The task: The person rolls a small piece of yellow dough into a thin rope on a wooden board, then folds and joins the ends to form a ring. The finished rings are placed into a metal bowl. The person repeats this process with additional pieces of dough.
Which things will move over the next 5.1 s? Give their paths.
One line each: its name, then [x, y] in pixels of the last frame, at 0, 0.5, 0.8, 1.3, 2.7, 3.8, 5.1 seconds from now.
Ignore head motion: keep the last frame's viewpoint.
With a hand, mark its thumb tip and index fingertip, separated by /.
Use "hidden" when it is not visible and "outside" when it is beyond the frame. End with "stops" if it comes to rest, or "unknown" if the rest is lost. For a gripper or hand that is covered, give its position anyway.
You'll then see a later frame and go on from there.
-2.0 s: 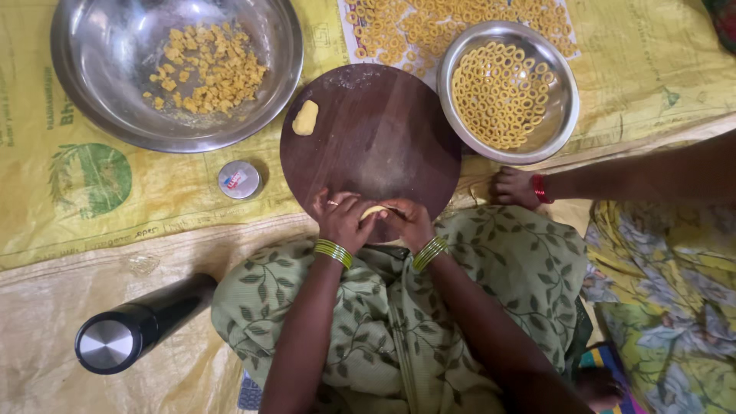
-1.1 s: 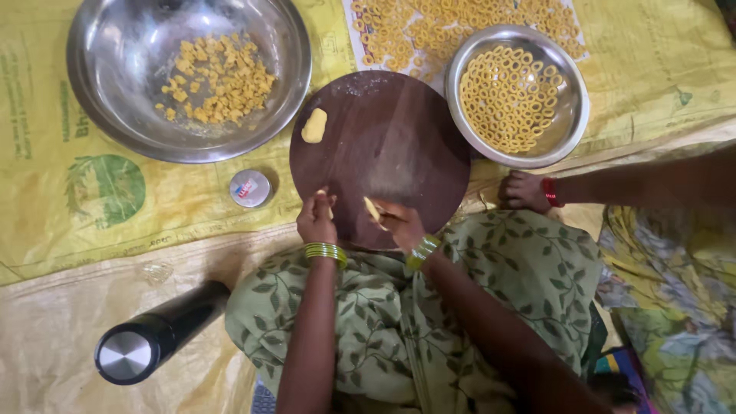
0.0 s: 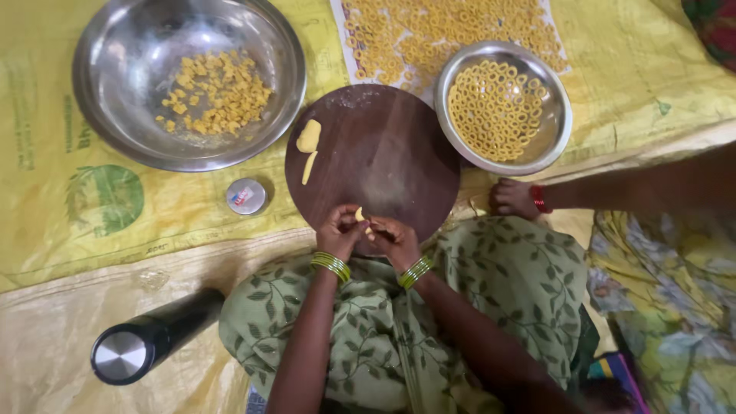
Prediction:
yellow dough rope: [362, 220] [369, 215] [369, 214] [372, 212] [374, 216] [380, 218] [398, 208]
left hand: [367, 221]/[358, 206] [366, 215]/[364, 197] [364, 215]/[360, 205] [362, 212]/[366, 198] [358, 207]/[362, 200] [367, 215]/[362, 198] [356, 207]/[357, 203]
right hand: [368, 236]/[367, 216] [378, 221]/[373, 209] [378, 218]/[373, 208] [383, 216]/[375, 212] [388, 216]/[382, 214] [391, 214]/[382, 213] [390, 260]/[391, 211]

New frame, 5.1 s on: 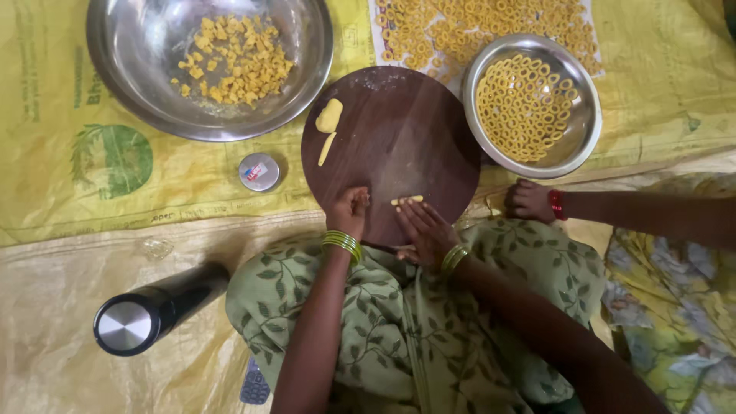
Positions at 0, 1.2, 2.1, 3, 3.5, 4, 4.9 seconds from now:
yellow dough rope: [407, 200] hidden [400, 205] [393, 174] [399, 194] [403, 199] [402, 202]
left hand: [365, 194]/[366, 190] [353, 199]/[353, 189] [387, 249]/[348, 190] stops
right hand: [394, 251]/[400, 202] [374, 224]/[384, 178] [400, 251]/[409, 204] [386, 190]/[401, 147] [399, 233]/[415, 188] [404, 243]/[419, 198] [406, 248]/[416, 203]

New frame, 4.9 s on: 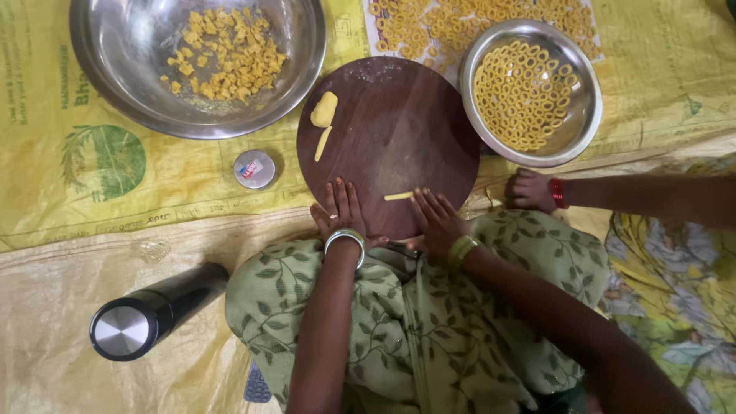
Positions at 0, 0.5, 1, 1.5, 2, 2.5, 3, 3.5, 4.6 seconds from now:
yellow dough rope: [401, 195] [392, 192] [392, 164] [388, 169] [395, 191] [382, 173] [394, 158] [399, 192] [398, 161]
right hand: [406, 241]/[415, 195] [400, 243]/[403, 193] [388, 188]/[397, 141] [391, 201]/[396, 153] [386, 247]/[387, 197] [391, 218]/[394, 170] [390, 183]/[404, 136] [423, 211]/[437, 173] [402, 185]/[412, 139]

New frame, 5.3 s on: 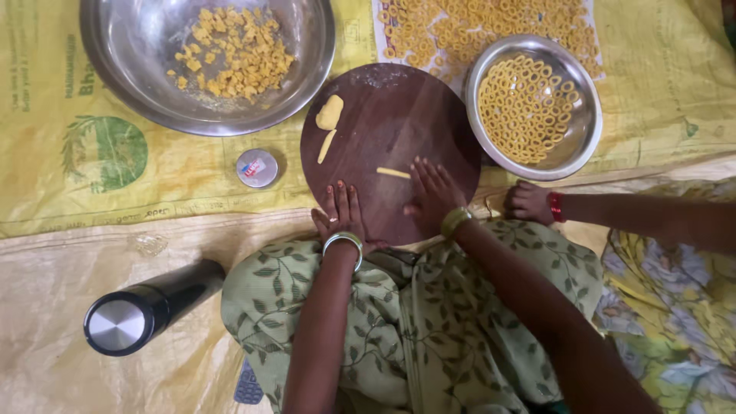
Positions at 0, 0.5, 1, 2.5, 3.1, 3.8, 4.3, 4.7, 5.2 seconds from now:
yellow dough rope: [397, 174] [400, 168] [391, 180] [383, 174] [383, 174] hidden hidden [399, 189] [399, 159]
left hand: [388, 249]/[348, 185] [391, 246]/[352, 184] [388, 246]/[351, 185] [386, 249]/[352, 192] [386, 252]/[349, 190] [372, 258]/[348, 188] [365, 247]/[349, 187] stops
right hand: [404, 210]/[414, 166] [403, 196]/[416, 151] [401, 220]/[412, 175] [372, 191]/[382, 146] [376, 190]/[382, 148] [374, 216]/[376, 179] [374, 196]/[374, 160] [419, 191]/[417, 157] [394, 181]/[406, 138]

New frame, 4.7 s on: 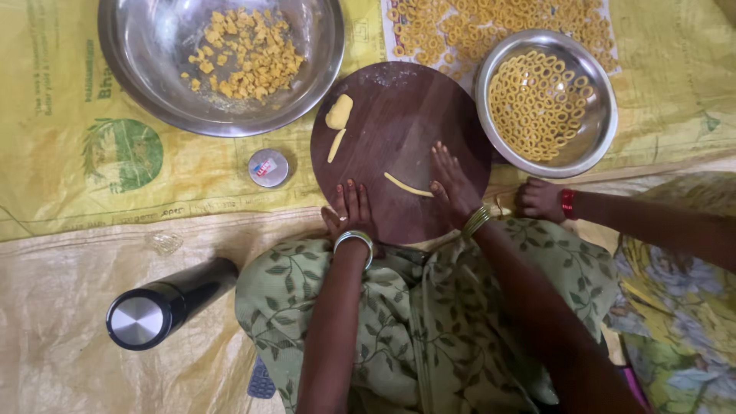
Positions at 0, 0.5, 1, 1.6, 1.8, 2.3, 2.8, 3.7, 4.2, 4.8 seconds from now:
yellow dough rope: [408, 187] [409, 157] [406, 159] [402, 154] [397, 151] [395, 165] [392, 178] [421, 159] [414, 153] [405, 145]
right hand: [428, 189]/[427, 155] [404, 179]/[415, 135] [404, 188]/[415, 146] [397, 182]/[410, 142] [388, 180]/[401, 141] [385, 183]/[395, 144] [404, 204]/[410, 171] [416, 174]/[434, 136] [383, 187]/[398, 147] [394, 171]/[410, 135]

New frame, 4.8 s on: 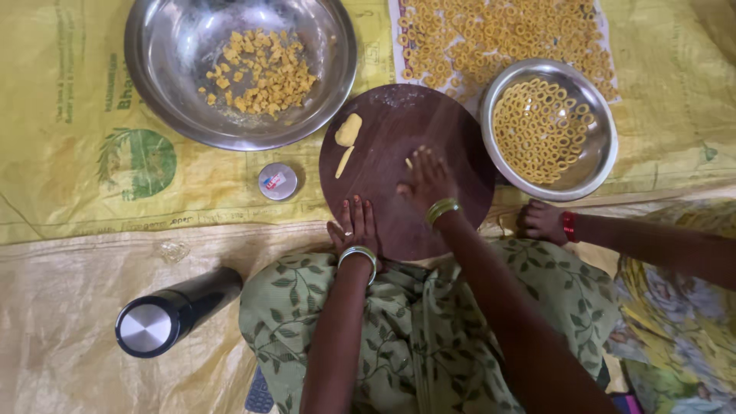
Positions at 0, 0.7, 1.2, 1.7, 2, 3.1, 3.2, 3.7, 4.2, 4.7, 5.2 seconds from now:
yellow dough rope: [409, 163] [400, 199] [420, 179] [414, 176] [393, 180] [394, 193] [395, 191] [391, 191] [426, 185] [405, 191] [397, 231]
left hand: [383, 267]/[364, 201] [381, 265]/[364, 200] [376, 256]/[365, 199] [371, 263]/[363, 198] [371, 259]/[363, 199] [372, 263]/[360, 204] [373, 252]/[362, 197] [373, 255]/[359, 201] [373, 264]/[357, 198] [363, 235]/[364, 205] [392, 222]/[410, 234]
right hand: [397, 188]/[414, 153] [421, 195]/[437, 166] [411, 196]/[435, 163] [406, 198]/[429, 163] [381, 224]/[400, 187] [376, 245]/[404, 203] [379, 243]/[404, 202] [376, 243]/[400, 203] [423, 217]/[453, 188] [419, 217]/[425, 211] [406, 251]/[402, 243]

